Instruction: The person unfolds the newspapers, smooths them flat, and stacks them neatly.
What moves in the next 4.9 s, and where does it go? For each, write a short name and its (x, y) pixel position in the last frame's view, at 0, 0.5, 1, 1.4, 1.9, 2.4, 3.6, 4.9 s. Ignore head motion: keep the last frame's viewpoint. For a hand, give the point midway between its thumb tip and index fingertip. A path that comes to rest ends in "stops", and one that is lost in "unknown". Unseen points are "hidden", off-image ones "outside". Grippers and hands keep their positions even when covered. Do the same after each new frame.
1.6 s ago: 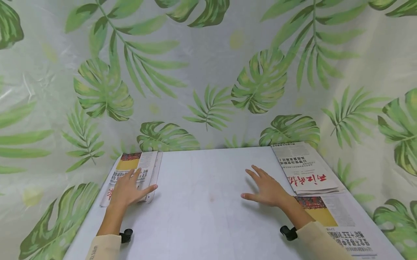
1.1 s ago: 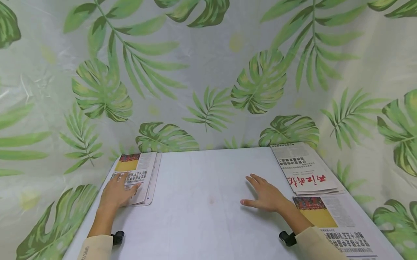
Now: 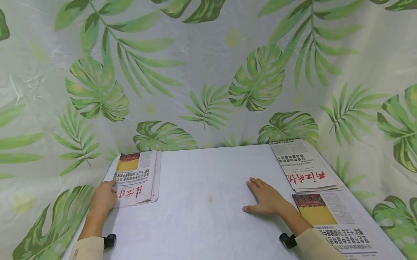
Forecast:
newspaper with red masthead and yellow photo: (136, 177) (139, 176) (144, 178) (152, 180) (163, 181) (179, 183) (206, 185) (223, 187)
left hand: (118, 184) (121, 181) (127, 184) (135, 186) (147, 188) (163, 188) (189, 189) (205, 195)

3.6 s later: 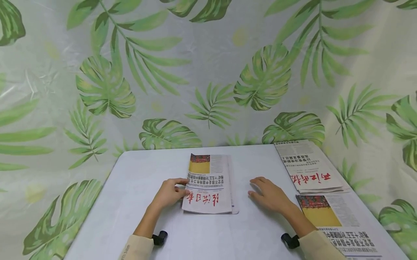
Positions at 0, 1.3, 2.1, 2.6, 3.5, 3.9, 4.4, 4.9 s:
newspaper with red masthead and yellow photo: (209, 183) (226, 186) stops
left hand: (192, 186) (208, 193) (229, 185) (247, 183) (252, 184) (249, 184) (242, 180) (235, 175)

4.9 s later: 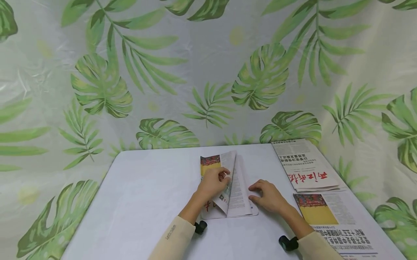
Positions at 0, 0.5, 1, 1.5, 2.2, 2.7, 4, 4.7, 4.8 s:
newspaper with red masthead and yellow photo: (225, 185) (225, 184) (222, 185) (212, 184) (204, 185) (201, 185) (205, 192) (204, 199) (203, 199)
left hand: (233, 175) (221, 174) (205, 175) (187, 173) (170, 173) (163, 176) (161, 197) (159, 204) (159, 204)
right hand: (251, 192) (250, 192) (248, 193) (247, 193) (248, 192) (248, 193) (253, 200) (255, 208) (255, 207)

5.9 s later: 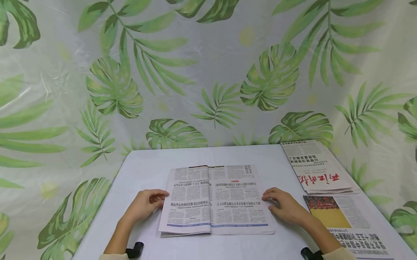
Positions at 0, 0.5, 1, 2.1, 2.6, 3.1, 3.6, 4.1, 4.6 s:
newspaper with red masthead and yellow photo: (212, 199) (213, 199) (214, 199) (216, 200) (218, 202) (216, 208) (216, 215) (212, 215) (213, 204)
left hand: (170, 198) (171, 195) (170, 191) (169, 192) (169, 196) (167, 198) (163, 201) (160, 194) (164, 178)
right hand: (267, 202) (267, 202) (267, 199) (265, 193) (264, 191) (267, 200) (270, 202) (273, 194) (268, 177)

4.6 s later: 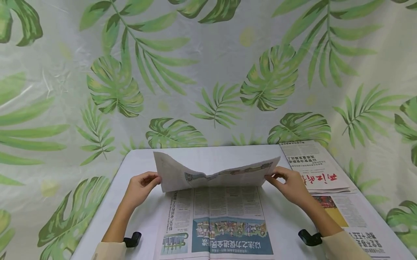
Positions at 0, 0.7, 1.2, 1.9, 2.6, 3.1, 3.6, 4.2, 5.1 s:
newspaper with red masthead and yellow photo: (213, 202) (212, 197) (213, 188) (213, 190) (216, 193) (217, 197) stops
left hand: (164, 177) (168, 175) (171, 169) (172, 175) (176, 179) (176, 180) (175, 181) (180, 179) (206, 170)
right hand: (268, 176) (262, 175) (263, 168) (261, 177) (264, 183) (266, 185) (266, 184) (264, 188) (264, 194)

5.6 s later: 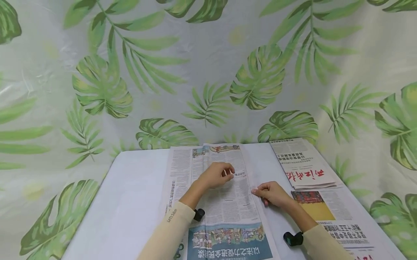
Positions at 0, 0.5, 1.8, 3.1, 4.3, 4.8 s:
left hand: (237, 174) (248, 179) (252, 187) (237, 173) (210, 162) (197, 164)

